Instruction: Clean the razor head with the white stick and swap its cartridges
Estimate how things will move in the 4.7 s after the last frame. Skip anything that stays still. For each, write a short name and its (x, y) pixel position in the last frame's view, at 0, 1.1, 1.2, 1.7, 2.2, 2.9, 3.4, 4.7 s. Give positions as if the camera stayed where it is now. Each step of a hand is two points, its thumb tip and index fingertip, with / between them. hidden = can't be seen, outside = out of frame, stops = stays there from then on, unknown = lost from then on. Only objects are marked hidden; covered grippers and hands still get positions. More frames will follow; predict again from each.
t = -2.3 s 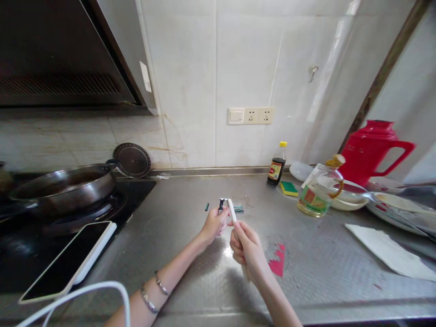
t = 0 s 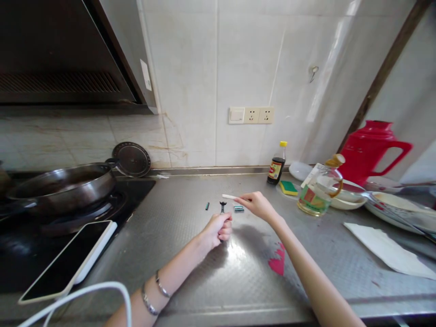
black and silver razor handle: (222, 219) (221, 211) (219, 211) (218, 213) (218, 213) (219, 215) (223, 224) (219, 210)
white toothbrush-like stick: (241, 200) (245, 199) (245, 200) (240, 203) (239, 206) (243, 202) (238, 211) (241, 207)
left hand: (232, 213)/(229, 219) (233, 210)/(225, 218) (232, 210)/(223, 218) (230, 212)/(222, 221) (230, 210)/(221, 220) (233, 211)/(222, 223) (237, 219)/(225, 227) (230, 208)/(226, 219)
right hand: (235, 201)/(240, 208) (243, 200)/(240, 203) (244, 202)/(237, 197) (240, 211)/(231, 205) (239, 211)/(229, 204) (241, 206)/(234, 199) (240, 214)/(232, 206) (244, 213)/(236, 205)

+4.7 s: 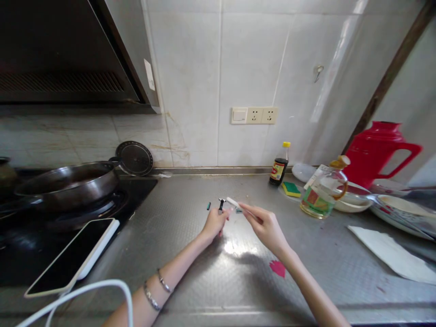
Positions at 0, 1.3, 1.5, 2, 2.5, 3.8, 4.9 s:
black and silver razor handle: (221, 210) (225, 209) (225, 210) (225, 213) (227, 214) (224, 212) (202, 199)
white toothbrush-like stick: (243, 208) (244, 205) (241, 211) (245, 200) (247, 200) (243, 205) (233, 215)
left hand: (231, 209)/(228, 219) (232, 207)/(230, 216) (233, 206)/(230, 215) (233, 206)/(231, 214) (234, 207)/(233, 216) (236, 210)/(229, 227) (211, 191)/(208, 204)
right hand: (246, 214)/(238, 205) (244, 210)/(237, 202) (244, 212)/(237, 204) (244, 202)/(239, 197) (245, 203)/(239, 197) (243, 210)/(235, 204) (232, 207)/(234, 212)

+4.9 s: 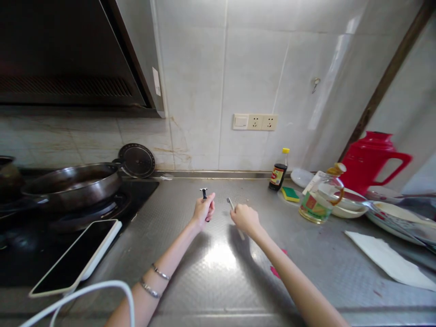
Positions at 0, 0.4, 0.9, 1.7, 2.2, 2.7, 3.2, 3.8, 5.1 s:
black and silver razor handle: (206, 202) (208, 203) (211, 205) (216, 208) (215, 207) (215, 206) (211, 205) (209, 203) (226, 211)
white toothbrush-like stick: (236, 218) (229, 223) (227, 224) (231, 223) stops
green and black razor cartridge: hidden hidden hidden (239, 210) (241, 211) (230, 205) (227, 203) (227, 202) (227, 197)
left hand: (215, 194)/(212, 207) (218, 196)/(214, 209) (221, 200)/(217, 213) (225, 205)/(222, 216) (226, 205)/(222, 214) (228, 206)/(226, 205) (224, 203)/(222, 207) (216, 197)/(218, 204) (230, 212)/(231, 217)
right hand: (234, 210)/(236, 215) (230, 217)/(229, 218) (225, 211)/(230, 216) (241, 210)/(238, 211) (243, 210)/(241, 212) (233, 205)/(231, 207) (232, 206)/(228, 202) (233, 204)/(231, 205) (233, 197)/(230, 199)

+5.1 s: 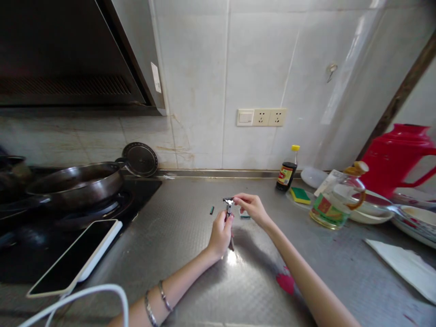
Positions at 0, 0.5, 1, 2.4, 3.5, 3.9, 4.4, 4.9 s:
black and silver razor handle: (228, 213) (228, 213) (228, 213) (225, 213) (218, 209) (219, 217) stops
green and black razor cartridge: (228, 199) (228, 197) (228, 198) (227, 198) (216, 192) (219, 205) stops
left hand: (232, 216)/(233, 220) (232, 215)/(233, 220) (232, 215)/(233, 220) (233, 214)/(233, 218) (221, 203)/(219, 213) (204, 198)/(209, 208) (204, 202)/(207, 211) (211, 212)/(208, 210)
right hand: (235, 199)/(232, 201) (235, 198)/(232, 200) (234, 199)/(231, 201) (234, 199)/(230, 199) (217, 215)/(219, 220) (219, 220)/(223, 224) (217, 222)/(220, 221) (221, 214)/(225, 217)

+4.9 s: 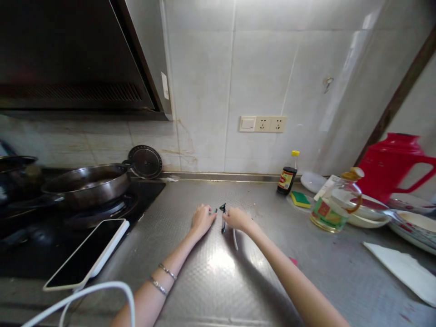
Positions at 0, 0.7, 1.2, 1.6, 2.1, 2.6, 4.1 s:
green razor cartridge: (215, 211) (217, 210) (218, 208) (234, 214) (235, 216) (247, 214) (245, 214)
left hand: (215, 214)/(212, 212) (214, 213)/(214, 214) (216, 210)/(217, 209) (231, 218)/(233, 218) (232, 219)/(234, 218) (231, 218)/(233, 211) (227, 214)/(230, 212)
right hand: (225, 215)/(228, 218) (252, 204)/(253, 212) (246, 204)/(243, 207) (239, 211)/(236, 213) (239, 214)/(240, 219) (252, 211)/(252, 216) (250, 213)/(245, 213)

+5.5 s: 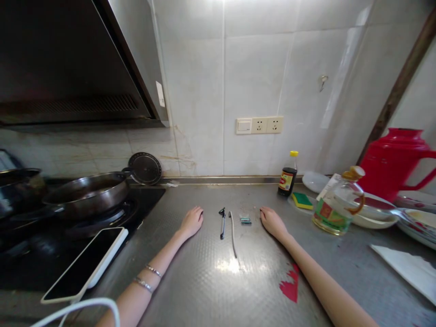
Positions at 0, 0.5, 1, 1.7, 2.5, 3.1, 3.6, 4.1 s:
black and silver razor handle: (223, 224) (223, 222) (221, 218) (247, 221) (280, 232) stops
white toothbrush-like stick: (233, 234) (233, 234) (233, 234) (234, 234) (235, 234) (236, 232) (259, 232) (295, 231)
green and black razor cartridge: (221, 211) (221, 210) (219, 204) (242, 199) (270, 215) stops
left hand: (202, 215)/(205, 212) (228, 232)/(220, 232) (221, 226)/(218, 227) (249, 233)/(241, 228) (235, 233)/(229, 236) (237, 232)/(234, 235) (258, 235)/(256, 235) (251, 225)/(246, 213)
right hand: (262, 212)/(258, 211) (262, 213)/(259, 211) (256, 210)/(253, 207) (246, 215)/(249, 225) (275, 226)/(283, 235) (273, 222)/(279, 232) (256, 223)/(262, 234) (290, 222)/(298, 229)

